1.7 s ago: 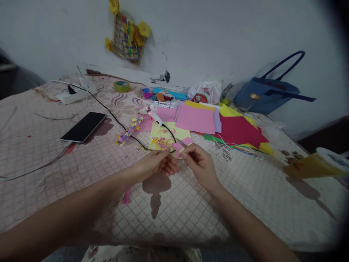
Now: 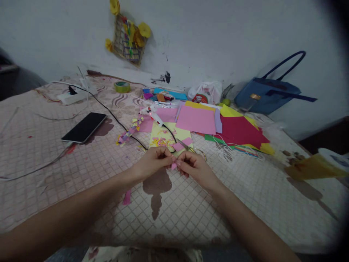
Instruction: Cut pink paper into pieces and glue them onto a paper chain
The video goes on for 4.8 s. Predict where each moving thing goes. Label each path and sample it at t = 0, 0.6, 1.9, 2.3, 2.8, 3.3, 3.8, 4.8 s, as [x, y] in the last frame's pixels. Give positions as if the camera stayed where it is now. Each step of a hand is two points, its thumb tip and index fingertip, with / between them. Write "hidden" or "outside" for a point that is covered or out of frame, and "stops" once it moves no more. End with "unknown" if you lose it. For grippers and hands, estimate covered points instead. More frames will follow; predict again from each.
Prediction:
small folded pink paper piece: [174, 165] [176, 165] [176, 161] [175, 159] [174, 155] [174, 156] [176, 160] [175, 162]
left hand: [177, 159]/[172, 164] [178, 159]/[174, 166] [178, 162]/[176, 166] [176, 159]/[176, 163] [174, 150]/[176, 161] [174, 154]/[174, 160] [176, 159]/[174, 166] [178, 157]/[172, 164]
right hand: [177, 162]/[179, 167] [178, 160]/[182, 165] [180, 160]/[179, 161] [181, 160]/[175, 159] [180, 160]/[173, 159] [183, 159]/[174, 156] [178, 159]/[178, 164] [177, 159]/[178, 164]

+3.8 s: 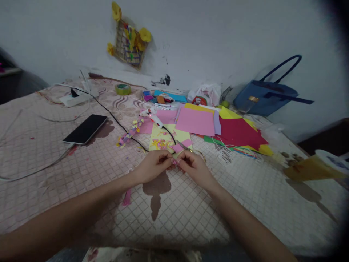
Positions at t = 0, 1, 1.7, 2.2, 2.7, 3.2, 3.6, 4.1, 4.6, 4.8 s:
right hand: [177, 160]/[178, 165] [176, 160]/[177, 165] [179, 156]/[179, 163] [179, 160]/[177, 161] [180, 161]/[173, 160] [180, 164]/[172, 161] [182, 160]/[173, 157] [176, 160]/[179, 167] stops

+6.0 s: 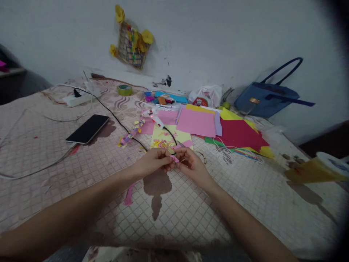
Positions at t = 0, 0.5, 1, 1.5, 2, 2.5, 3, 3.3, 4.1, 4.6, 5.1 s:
right hand: [177, 164]/[176, 152] [181, 161]/[178, 161] [179, 162]/[176, 161] [176, 160]/[178, 161] [176, 160]/[178, 157] [176, 159]/[179, 164] [175, 164]/[176, 168] [177, 158]/[178, 164] stops

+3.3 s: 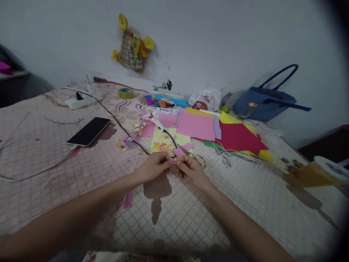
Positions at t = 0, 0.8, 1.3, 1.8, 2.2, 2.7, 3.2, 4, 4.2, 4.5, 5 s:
left hand: [176, 161]/[172, 167] [177, 163]/[175, 166] [176, 162]/[175, 167] [178, 164]/[173, 169] [176, 164]/[174, 169] [177, 165]/[174, 169] [178, 170]/[175, 170] [178, 168]/[175, 171] [177, 166]/[174, 170] [177, 170]/[174, 172] [177, 170]/[175, 172]

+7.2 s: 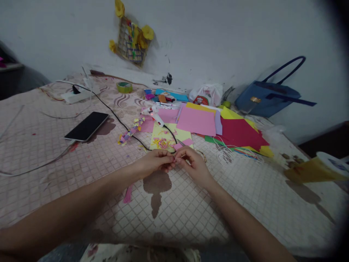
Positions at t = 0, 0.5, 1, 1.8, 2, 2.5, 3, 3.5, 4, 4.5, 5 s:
small folded pink paper piece: [175, 159] [175, 159] [176, 159] [176, 158] [176, 156] [174, 158] [177, 159] [176, 162] [170, 153] [171, 146] [175, 157]
gold-handled scissors: [185, 146] [185, 146] [185, 146] [185, 146] [185, 146] [185, 146] [185, 146] [185, 146] [189, 150] [194, 139] [188, 146]
left hand: [176, 159]/[175, 164] [177, 160]/[174, 165] [178, 163]/[176, 165] [177, 161]/[176, 165] [176, 161]/[176, 165] [176, 163]/[174, 166] [177, 159]/[175, 165] [178, 163]/[174, 166] [172, 151]/[170, 155] [171, 148]/[169, 153] [176, 158]/[173, 163]
right hand: [178, 158]/[177, 160] [177, 158]/[176, 159] [177, 157]/[177, 159] [176, 157]/[177, 158] [180, 151]/[178, 154] [176, 157]/[178, 161] [177, 157]/[179, 162] [176, 157]/[177, 165] [192, 154]/[196, 154] [194, 145]/[194, 148] [176, 153]/[179, 158]

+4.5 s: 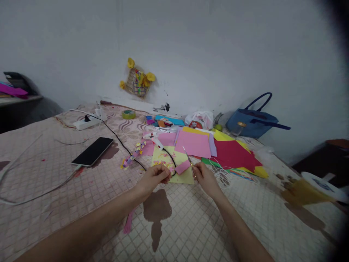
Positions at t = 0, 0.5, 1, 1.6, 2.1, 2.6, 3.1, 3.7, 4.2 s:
small folded pink paper piece: [171, 170] [175, 180] [174, 180] [167, 165] stops
gold-handled scissors: [191, 163] [185, 170] [182, 171] [173, 180] [173, 182] stops
left hand: [171, 172]/[169, 176] [176, 181]/[173, 187] [175, 180]/[172, 185] [168, 165]/[167, 168] [169, 168]/[168, 171] stops
right hand: [192, 168]/[192, 171] [176, 177]/[179, 181] [175, 177]/[178, 181] [173, 185]/[176, 194] [171, 187]/[177, 195] stops

